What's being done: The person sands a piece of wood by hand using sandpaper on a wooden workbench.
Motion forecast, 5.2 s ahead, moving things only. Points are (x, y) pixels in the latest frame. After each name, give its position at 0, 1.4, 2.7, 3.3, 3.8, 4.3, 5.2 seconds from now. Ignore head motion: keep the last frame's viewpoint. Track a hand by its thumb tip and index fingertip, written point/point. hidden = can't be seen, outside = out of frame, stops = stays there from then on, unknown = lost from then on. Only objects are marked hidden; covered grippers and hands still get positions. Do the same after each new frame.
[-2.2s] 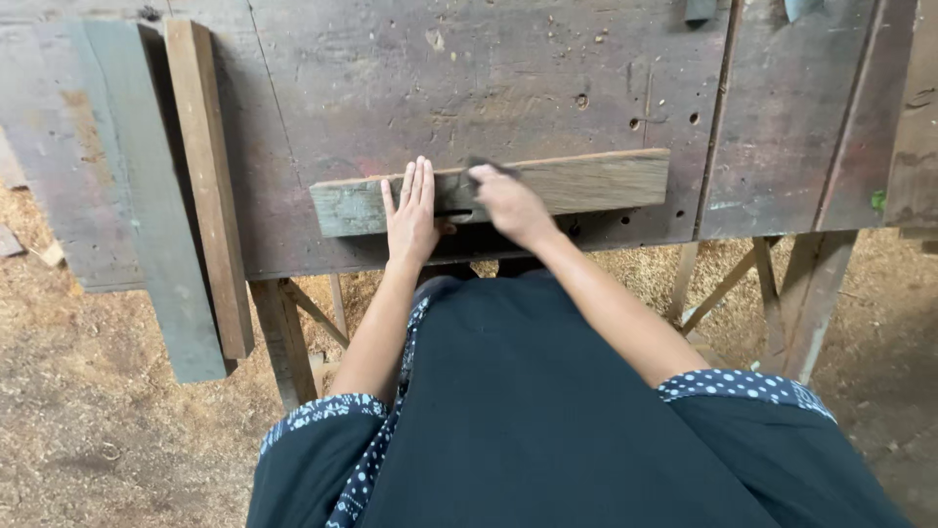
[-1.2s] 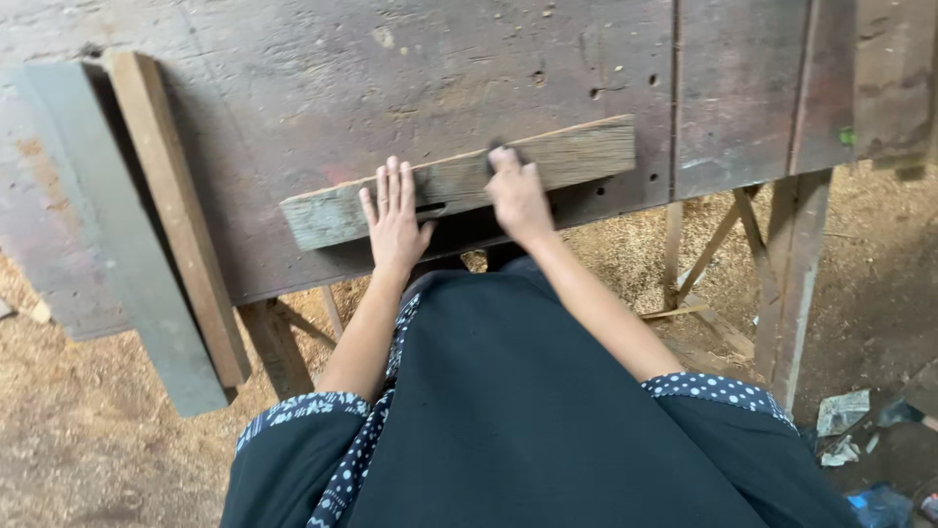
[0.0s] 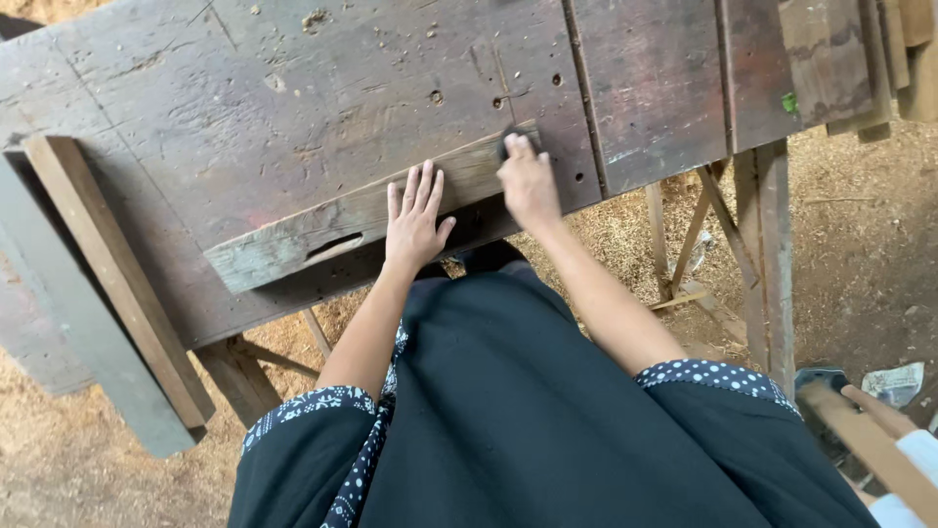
weathered wooden plank with a slot: (375, 207) (359, 202) (383, 192) (392, 192) (393, 188) (425, 178) (406, 174)
dark square of sandpaper: (516, 144) (513, 140) (515, 137) (554, 127) (542, 127) (513, 144) (406, 185)
left hand: (452, 222)/(438, 171) (406, 206)/(392, 171) (388, 224)/(358, 185) (396, 226)/(353, 183) (396, 222)/(350, 181) (373, 233)/(339, 168) (368, 230)/(329, 169)
right hand: (502, 171)/(509, 174) (504, 167)/(509, 169) (500, 165)/(509, 169) (541, 151)/(546, 149) (518, 159)/(526, 155) (504, 170)/(511, 164) (413, 206)/(419, 203)

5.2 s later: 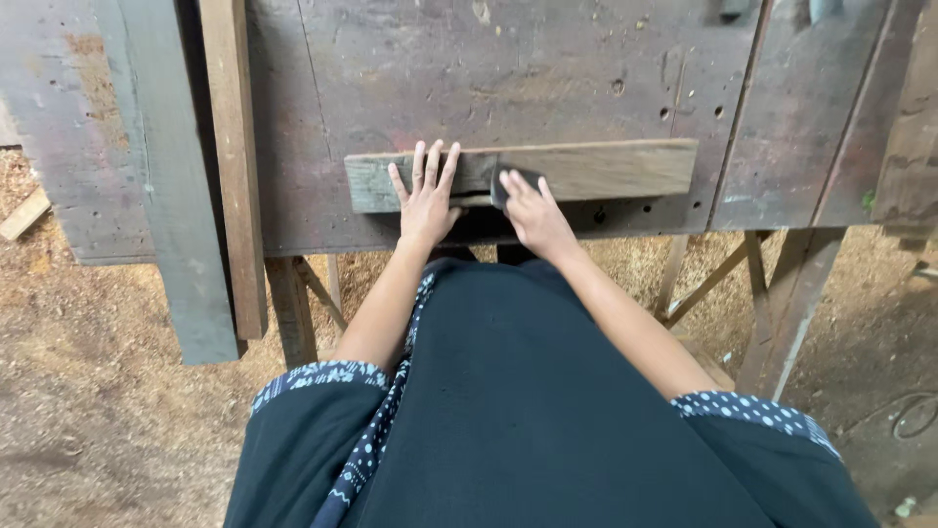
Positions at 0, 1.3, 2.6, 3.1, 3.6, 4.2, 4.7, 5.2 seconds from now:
weathered wooden plank with a slot: (522, 175) (521, 168) (526, 168) (527, 167) (530, 176) (521, 172) (522, 171) (531, 192)
dark square of sandpaper: (513, 185) (482, 144) (537, 190) (550, 155) (556, 142) (512, 138) (522, 153) (528, 167)
left hand: (457, 215)/(454, 145) (433, 228)/(406, 155) (438, 236)/(410, 158) (439, 236)/(408, 160) (440, 216)/(409, 151) (426, 212)/(420, 152) (427, 213)/(419, 152) (419, 205)/(434, 169)
right hand: (514, 206)/(518, 205) (472, 173)/(474, 170) (536, 212)/(541, 212) (531, 159)/(536, 169) (524, 139)/(530, 151) (484, 143)/(490, 153) (497, 168)/(495, 174) (500, 172)/(505, 184)

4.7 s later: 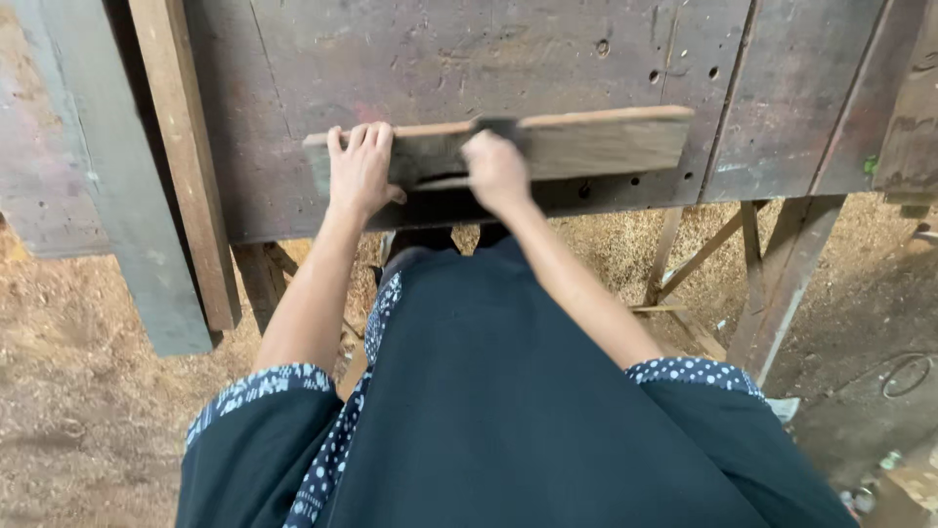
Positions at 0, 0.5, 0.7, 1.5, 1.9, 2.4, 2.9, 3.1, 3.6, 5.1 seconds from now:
weathered wooden plank with a slot: (498, 151) (508, 174) (493, 171) (505, 167) (503, 163) (509, 162) (494, 163) stops
dark square of sandpaper: (497, 132) (505, 146) (569, 146) (502, 150) (682, 132) (641, 132) (520, 121) (477, 121) (420, 124) (449, 141)
left hand: (398, 199)/(384, 133) (388, 191)/(401, 152) (382, 204)/(390, 153) (402, 209)/(400, 150) (406, 212)/(397, 147) (409, 210)/(400, 145) (396, 202)/(390, 140) (396, 192)/(392, 135) (387, 216)/(359, 142) (385, 212)/(365, 156)
right hand: (470, 149)/(469, 156) (474, 154)/(481, 166) (534, 142)/(537, 152) (470, 156)/(473, 164) (656, 120)/(647, 134) (609, 114)/(608, 131) (482, 126)/(493, 137) (445, 133)/(461, 140) (396, 132)/(411, 138) (417, 165)/(430, 170)

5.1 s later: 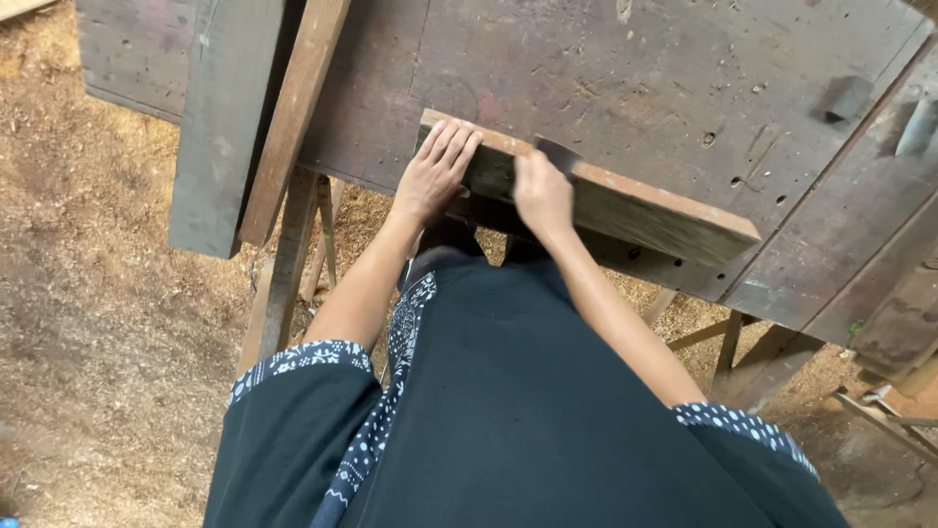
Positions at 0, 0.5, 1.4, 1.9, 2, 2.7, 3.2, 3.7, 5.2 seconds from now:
dark square of sandpaper: (555, 155) (549, 128) (501, 144) (506, 170) (535, 157) (546, 150) (533, 136) (479, 169) (510, 183)
left hand: (462, 193)/(472, 135) (463, 194)/(472, 124) (469, 193)/(463, 120) (461, 189)/(461, 118) (461, 189)/(460, 117) (460, 188)/(459, 116) (462, 189)/(466, 121) (451, 190)/(456, 114) (455, 190)/(456, 117)
right hand: (517, 164)/(524, 173) (518, 129)/(524, 147) (502, 175)/(497, 168) (489, 196)/(487, 181) (520, 177)/(519, 169) (530, 165)/(531, 161) (511, 158)/(516, 157) (467, 194)/(472, 189) (496, 206)/(501, 202)

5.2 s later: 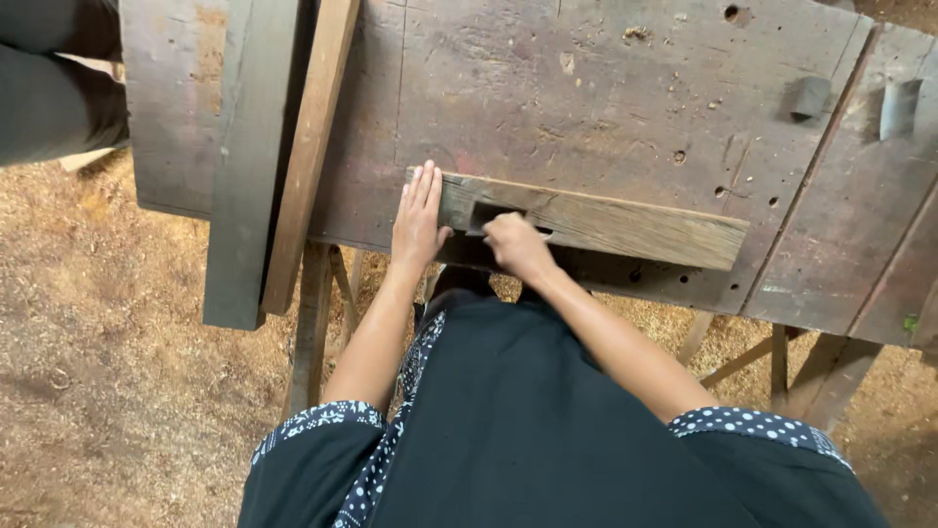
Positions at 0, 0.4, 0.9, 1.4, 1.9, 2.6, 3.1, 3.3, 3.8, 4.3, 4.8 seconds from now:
dark square of sandpaper: (495, 219) (490, 216) (510, 201) (519, 196) (550, 204) (575, 209) (532, 191) (531, 190) (554, 185) (509, 188) (495, 209)
left hand: (446, 231)/(436, 168) (444, 238)/(444, 169) (450, 246)/(444, 171) (451, 251)/(445, 174) (453, 253)/(446, 174) (452, 253)/(446, 174) (455, 255)/(447, 175) (455, 255)/(447, 175) (455, 253)/(445, 174) (455, 253)/(447, 173) (458, 236)/(444, 169)
right hand: (486, 241)/(490, 236) (484, 241)/(485, 232) (499, 225)/(501, 220) (503, 217)/(508, 213) (534, 225)/(537, 222) (553, 224)/(559, 224) (510, 209)/(517, 206) (509, 205)/(515, 204) (534, 193)/(536, 193) (487, 201)/(494, 209) (481, 232)/(490, 233)

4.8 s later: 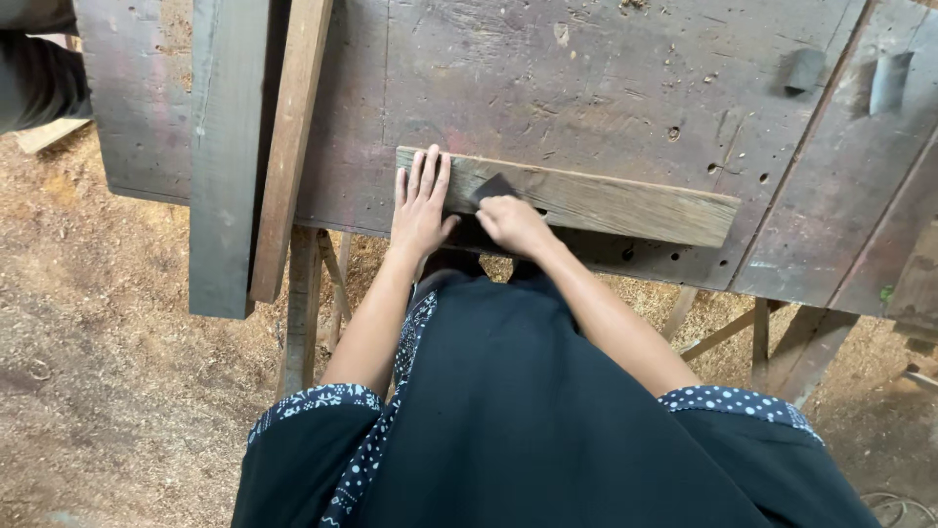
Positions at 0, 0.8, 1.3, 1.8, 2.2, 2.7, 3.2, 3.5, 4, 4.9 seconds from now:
dark square of sandpaper: (495, 194) (506, 186) (519, 167) (548, 172) (587, 184) (657, 195) (549, 174) (482, 166) (495, 171) (551, 174)
left hand: (458, 221)/(444, 152) (438, 212)/(445, 149) (446, 226)/(448, 162) (436, 200)/(453, 163) (441, 218)/(452, 167) (437, 220)/(450, 166) (434, 200)/(447, 162) (433, 213)/(446, 160) (436, 219)/(447, 162) (426, 215)/(438, 158)
right hand: (481, 217)/(491, 218) (506, 212)/(505, 209) (516, 194)/(517, 184) (526, 197)/(528, 193) (566, 204)/(567, 189) (648, 201)/(642, 192) (523, 186)/(527, 175) (473, 188)/(472, 173) (480, 189)/(481, 175) (538, 196)/(542, 173)

